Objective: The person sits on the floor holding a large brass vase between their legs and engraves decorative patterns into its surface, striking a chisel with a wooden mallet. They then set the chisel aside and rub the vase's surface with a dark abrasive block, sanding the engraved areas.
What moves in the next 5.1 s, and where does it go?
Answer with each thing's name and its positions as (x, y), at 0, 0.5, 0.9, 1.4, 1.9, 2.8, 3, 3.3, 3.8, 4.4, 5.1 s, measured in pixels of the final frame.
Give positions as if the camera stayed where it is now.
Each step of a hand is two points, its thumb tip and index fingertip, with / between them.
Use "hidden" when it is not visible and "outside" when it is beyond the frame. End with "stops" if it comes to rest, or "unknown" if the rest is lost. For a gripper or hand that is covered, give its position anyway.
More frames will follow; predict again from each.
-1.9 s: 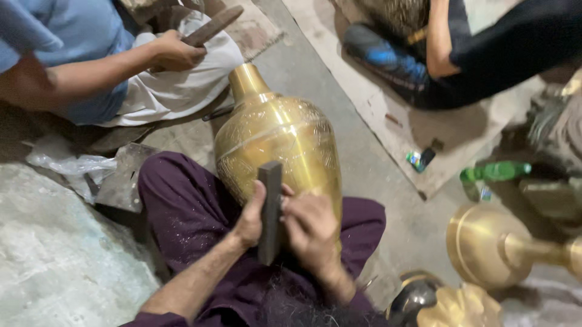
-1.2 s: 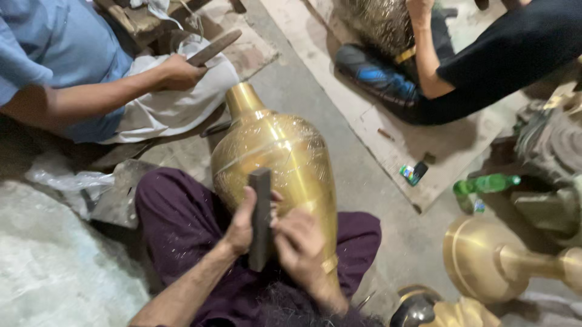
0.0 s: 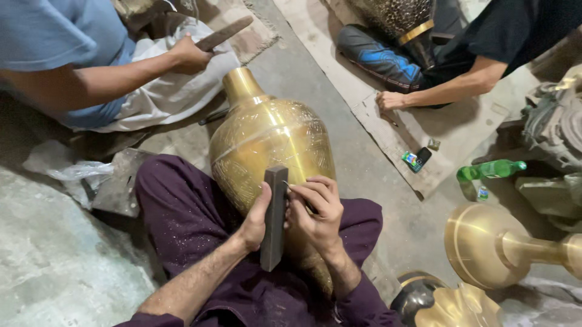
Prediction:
dark rectangular abrasive block: (274, 218) (261, 204) (259, 202) (269, 214) (268, 210) (259, 204) (265, 211) (269, 217) (261, 203) (271, 214) (267, 210)
small metal engraving chisel: (300, 196) (283, 227) (280, 231) (293, 202) hidden hidden (287, 206) (295, 200) (284, 221) (295, 199) (289, 208)
right hand: (287, 209)/(286, 202) (283, 216)/(283, 209) (284, 218)/(283, 207) (284, 210)/(282, 201) (284, 212)/(283, 200) (278, 218)/(277, 208) (282, 215)/(281, 203) (282, 213)/(281, 203) (282, 217)/(282, 208) (284, 210)/(284, 199) (282, 211)/(281, 203)

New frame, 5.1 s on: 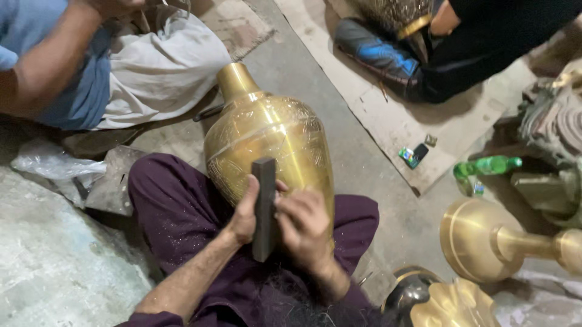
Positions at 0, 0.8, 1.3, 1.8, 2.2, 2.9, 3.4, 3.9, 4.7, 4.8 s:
dark rectangular abrasive block: (264, 209) (267, 211) (261, 207) (250, 203) (257, 206) (256, 201) (267, 214) (259, 205) stops
small metal engraving chisel: (286, 207) (290, 199) (283, 211) (273, 230) (280, 226) (278, 232) (288, 199) (280, 209) (278, 227) (280, 230)

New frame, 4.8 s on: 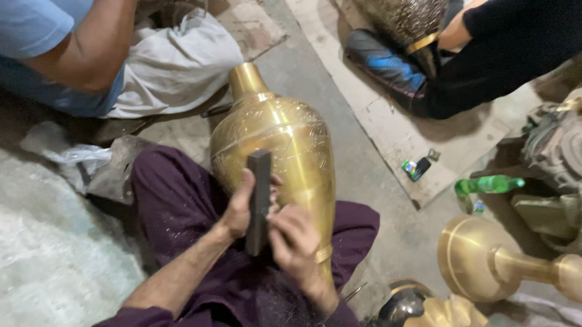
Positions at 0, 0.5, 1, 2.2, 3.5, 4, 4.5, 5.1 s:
dark rectangular abrasive block: (258, 203) (270, 214) (259, 199) (256, 196) (269, 212) (262, 202) (258, 198) (263, 203)
small metal engraving chisel: (278, 230) (293, 199) (279, 223) (275, 228) (293, 200) (282, 219) (279, 229) (286, 207)

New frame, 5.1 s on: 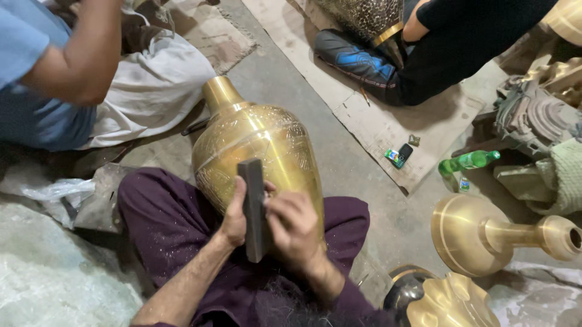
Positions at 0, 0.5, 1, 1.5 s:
dark rectangular abrasive block: (253, 211) (240, 204) (243, 216) (242, 213)
small metal engraving chisel: (276, 212) (266, 237) (263, 216) (266, 211)
left hand: (231, 179)/(268, 188) (225, 177)/(264, 187) stops
right hand: (270, 218)/(268, 207) (266, 224)/(265, 213) (259, 222)/(257, 211) (260, 217)/(259, 207)

